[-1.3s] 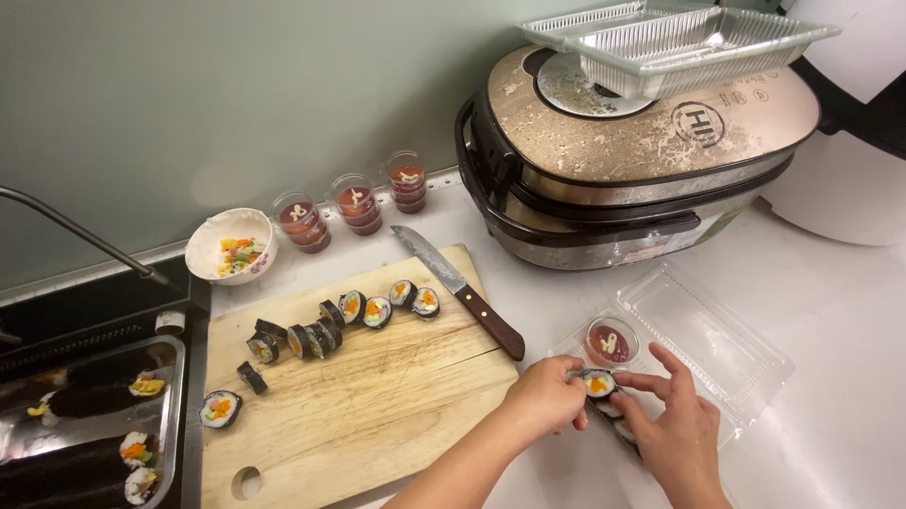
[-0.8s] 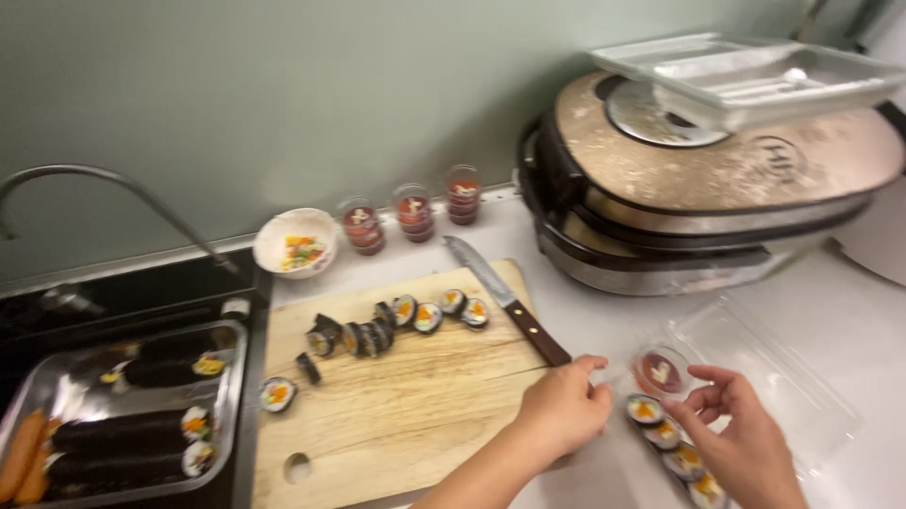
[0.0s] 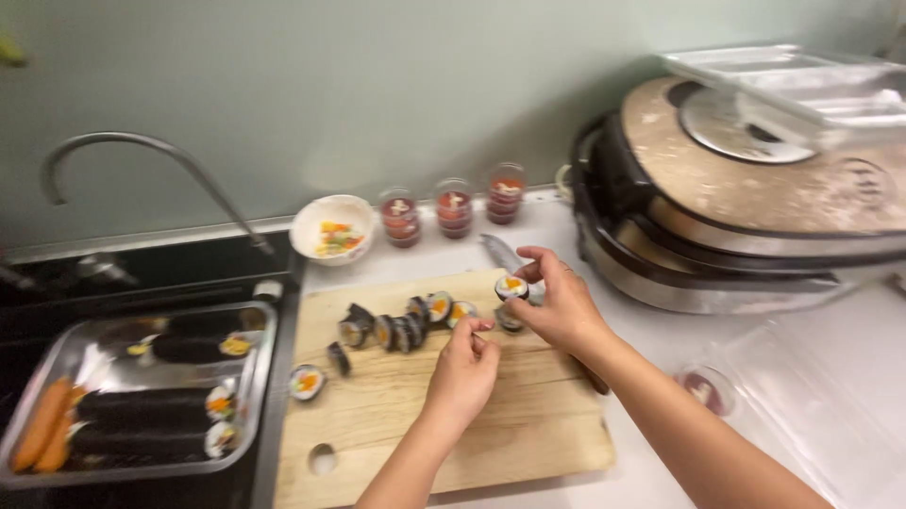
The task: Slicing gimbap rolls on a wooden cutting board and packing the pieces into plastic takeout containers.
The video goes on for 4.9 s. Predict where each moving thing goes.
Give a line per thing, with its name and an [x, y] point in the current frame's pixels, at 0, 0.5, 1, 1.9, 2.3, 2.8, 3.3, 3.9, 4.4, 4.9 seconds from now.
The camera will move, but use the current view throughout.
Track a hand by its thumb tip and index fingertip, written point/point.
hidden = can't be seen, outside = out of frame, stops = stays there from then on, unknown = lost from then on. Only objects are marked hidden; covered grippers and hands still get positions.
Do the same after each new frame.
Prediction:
clear plastic takeout container: [757, 417] [757, 417] [757, 417] [787, 456] [829, 461] outside outside outside outside outside
gimbap slice: [733, 442] [733, 442] [746, 457] [765, 480] outside outside outside outside outside outside
gimbap slice: [511, 288] [690, 406] [684, 407] [693, 430] [744, 460] outside outside outside outside outside
left hand: [495, 343]/[489, 328] [662, 400]/[669, 386] [663, 405]/[672, 386] [683, 416]/[700, 377] [724, 443]/[730, 397] outside outside outside unknown
right hand: [514, 307]/[525, 256] [690, 431]/[716, 384] [693, 433]/[715, 397] outside/[905, 501] outside outside outside outside outside outside

